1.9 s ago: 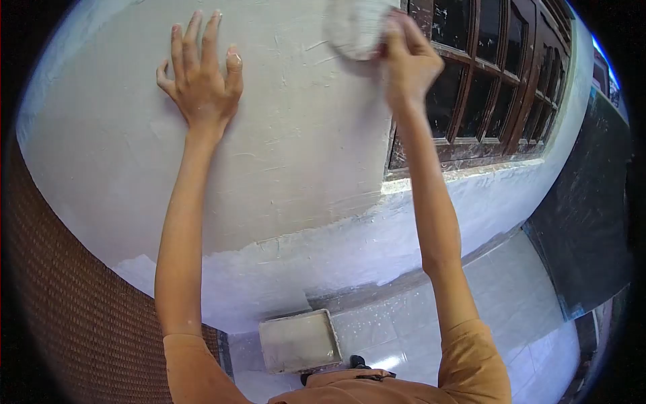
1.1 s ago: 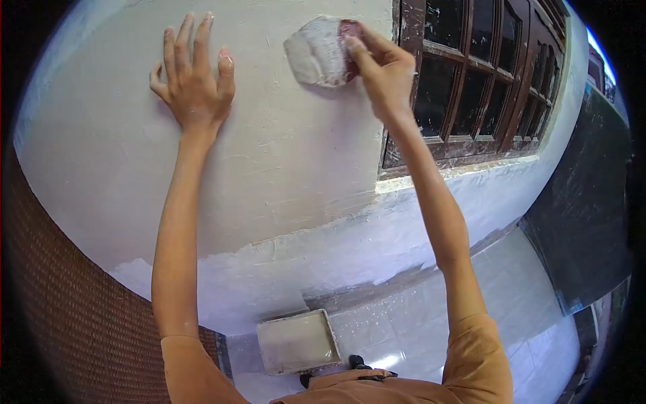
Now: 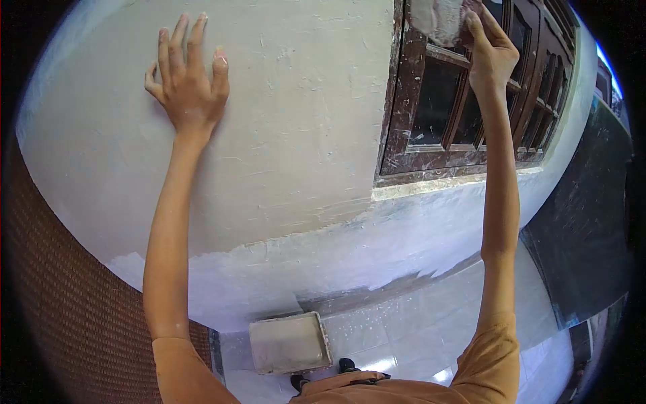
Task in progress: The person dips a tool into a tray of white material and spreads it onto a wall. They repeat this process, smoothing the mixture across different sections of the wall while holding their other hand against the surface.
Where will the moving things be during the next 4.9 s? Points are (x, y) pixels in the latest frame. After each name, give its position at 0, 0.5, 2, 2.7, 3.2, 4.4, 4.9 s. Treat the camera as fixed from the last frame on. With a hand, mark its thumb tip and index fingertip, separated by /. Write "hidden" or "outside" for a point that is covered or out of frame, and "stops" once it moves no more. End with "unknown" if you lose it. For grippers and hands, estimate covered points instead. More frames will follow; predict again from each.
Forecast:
plaster-coated red scraper: (442, 16) (401, 26) (295, 42) (446, 30) (439, 45) (274, 347) (271, 364)
right hand: (469, 14)/(470, 2) (435, 24)/(438, 10) (319, 27)/(327, 8) (465, 31)/(469, 21) (463, 55)/(467, 46) (276, 344)/(280, 338) (276, 360)/(271, 358)

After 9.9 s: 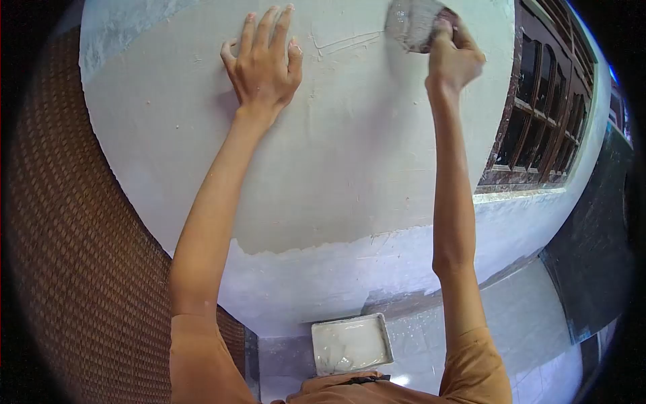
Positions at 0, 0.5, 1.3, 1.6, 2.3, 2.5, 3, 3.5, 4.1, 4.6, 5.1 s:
plaster-coated red scraper: (418, 24) (381, 37) (368, 43) (420, 65) (421, 49) (347, 32) (379, 17) (426, 41) (350, 63) (390, 56) (441, 49)
left hand: (288, 47)/(278, 11) (289, 43)/(290, 6) stops
right hand: (440, 18)/(444, 9) (409, 31)/(413, 21) (396, 39)/(398, 29) (444, 65)/(448, 57) (431, 44)/(433, 37) (375, 21)/(380, 10) (403, 10)/(408, 3) (448, 38)/(451, 31) (376, 54)/(383, 41) (417, 54)/(421, 46) (455, 45)/(459, 39)

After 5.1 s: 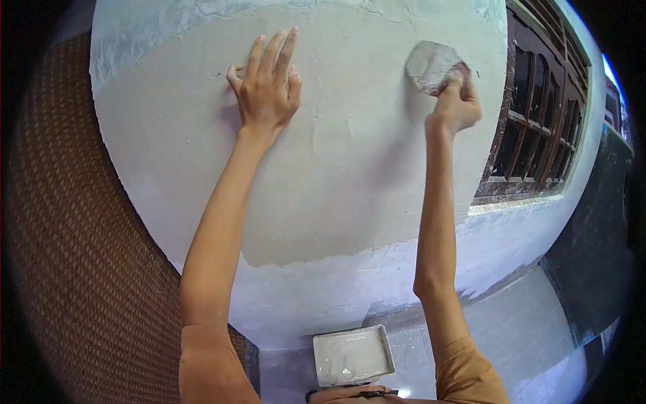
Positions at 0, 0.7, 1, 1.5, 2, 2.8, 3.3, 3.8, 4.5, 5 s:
plaster-coated red scraper: (436, 69) (365, 84) (370, 81) (352, 84) (387, 186) (355, 370) (344, 376) (343, 379) (356, 367) (356, 335)
left hand: (291, 70)/(294, 31) (293, 73)/(295, 34) (293, 72)/(298, 34) (294, 73)/(293, 33) (294, 169)/(267, 133) (317, 384)/(317, 385) (320, 387)/(322, 390) (322, 389)/(326, 391) (316, 392)/(317, 393) (298, 348)/(299, 341)
right hand: (449, 65)/(453, 58) (389, 83)/(393, 73) (396, 82)/(402, 69) (377, 80)/(382, 70) (411, 187)/(417, 172) (361, 366)/(357, 363) (348, 372)/(342, 370) (349, 375)/(342, 373) (360, 361)/(358, 358) (369, 340)/(364, 331)

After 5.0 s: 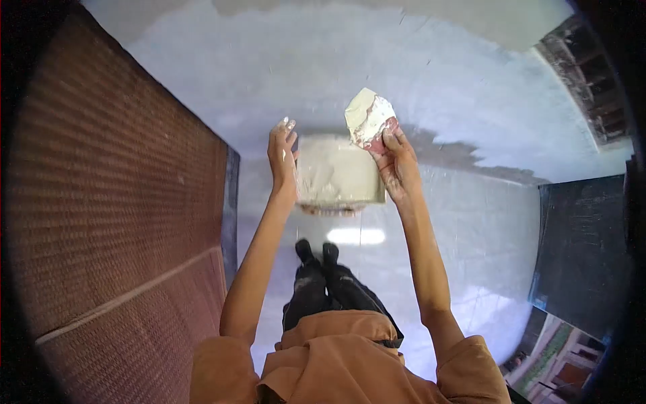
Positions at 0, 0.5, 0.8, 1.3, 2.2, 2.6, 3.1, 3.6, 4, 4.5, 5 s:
plaster-coated red scraper: (370, 120) outside hidden hidden hidden hidden hidden hidden hidden hidden hidden
right hand: (388, 132)/(383, 118) (526, 2)/outside unknown

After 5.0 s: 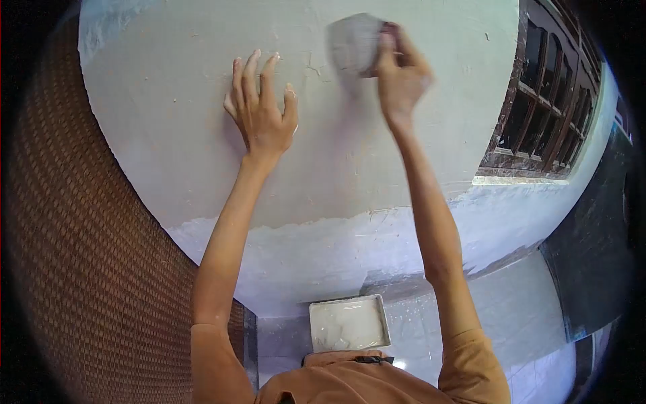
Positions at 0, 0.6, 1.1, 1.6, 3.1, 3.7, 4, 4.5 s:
plaster-coated red scraper: (360, 45) (363, 44) (347, 68) (396, 58) (436, 66) (360, 55) (449, 68) (439, 74)
right hand: (381, 37)/(381, 26) (391, 36)/(390, 25) (372, 59)/(376, 48) (421, 57)/(425, 50) (450, 65)/(452, 54) (391, 51)/(395, 39) (461, 65)/(467, 56) (459, 71)/(459, 64)

